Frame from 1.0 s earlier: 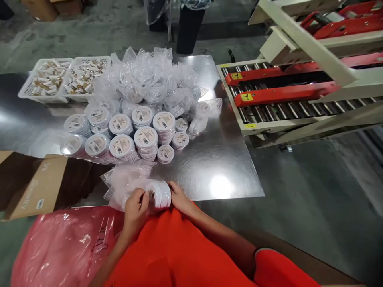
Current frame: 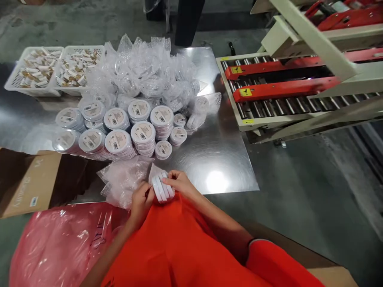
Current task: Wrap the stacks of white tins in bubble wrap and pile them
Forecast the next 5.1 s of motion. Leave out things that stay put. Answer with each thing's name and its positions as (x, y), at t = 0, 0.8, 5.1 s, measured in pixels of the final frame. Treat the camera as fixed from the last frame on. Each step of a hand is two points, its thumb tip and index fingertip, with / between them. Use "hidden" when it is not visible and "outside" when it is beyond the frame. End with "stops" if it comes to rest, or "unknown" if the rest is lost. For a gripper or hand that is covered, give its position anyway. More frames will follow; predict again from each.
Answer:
stack of white tins: (162, 187) (158, 179) hidden
left hand: (152, 187)/(153, 194) (154, 183)/(155, 185) (116, 191)/(119, 193)

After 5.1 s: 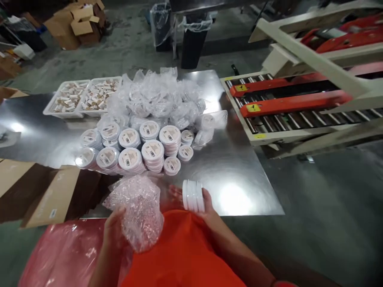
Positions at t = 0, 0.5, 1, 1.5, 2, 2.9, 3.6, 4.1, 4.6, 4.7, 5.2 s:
stack of white tins: hidden (172, 200) (169, 210) (157, 223) (161, 209) (158, 201) (160, 206) (164, 206) (166, 215) (167, 214) (163, 211)
bubble wrap pouch: (140, 213) (138, 207) (136, 201) (138, 209) (140, 207) (136, 196) (151, 208) (160, 200) stops

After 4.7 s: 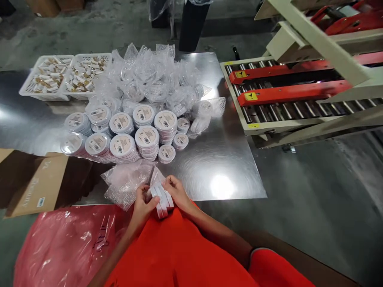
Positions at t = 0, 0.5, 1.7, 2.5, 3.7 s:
stack of white tins: (162, 199) (157, 197) (160, 197) (158, 195) (163, 178)
bubble wrap pouch: (157, 187) (157, 187) (159, 186) (153, 187) (158, 177)
left hand: (157, 196)/(148, 188) (152, 185)/(151, 183) (156, 197)/(150, 186) (147, 189)/(148, 186) (158, 184)/(159, 186)
right hand: (161, 182)/(168, 187) (163, 185)/(165, 184) (166, 180)/(166, 180) (157, 197)/(158, 187) (173, 174)/(168, 175)

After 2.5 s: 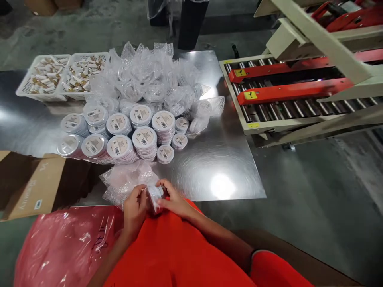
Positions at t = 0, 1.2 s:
stack of white tins: (156, 197) (161, 180)
bubble wrap pouch: (151, 188) (155, 178)
left hand: (145, 190)/(146, 187) (156, 185)/(156, 188)
right hand: (154, 199)/(156, 188) (171, 175)/(166, 176)

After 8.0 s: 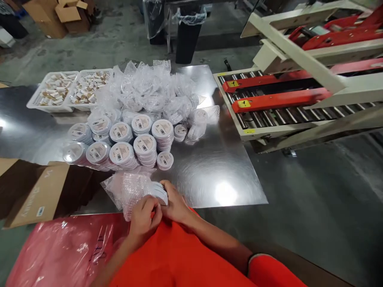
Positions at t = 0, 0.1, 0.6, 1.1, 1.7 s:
stack of white tins: (157, 194) (158, 194) (156, 203) (161, 195) (161, 198)
bubble wrap pouch: (135, 194) (137, 189) (148, 204) (157, 189) (157, 189)
left hand: (155, 204)/(156, 210) (153, 201)/(154, 206) (143, 193)/(141, 200) (149, 195)/(146, 194) (148, 202)/(156, 193)
right hand: (157, 205)/(158, 185) (154, 206)/(156, 183) (157, 194)/(159, 199) (170, 185)/(171, 187) (166, 182)/(169, 191)

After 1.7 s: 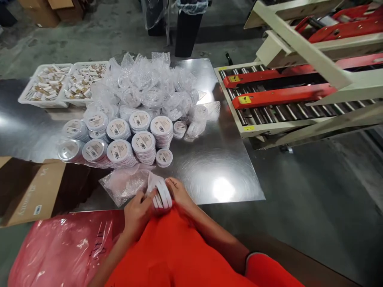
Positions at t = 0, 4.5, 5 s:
stack of white tins: (179, 130) (182, 181) (149, 190)
bubble wrap pouch: hidden (131, 182) (124, 189)
left hand: (147, 200)/(155, 191) (126, 186)/(130, 185) (127, 194)/(127, 201)
right hand: (165, 180)/(169, 189) (190, 180)/(189, 178) (159, 188)/(155, 187)

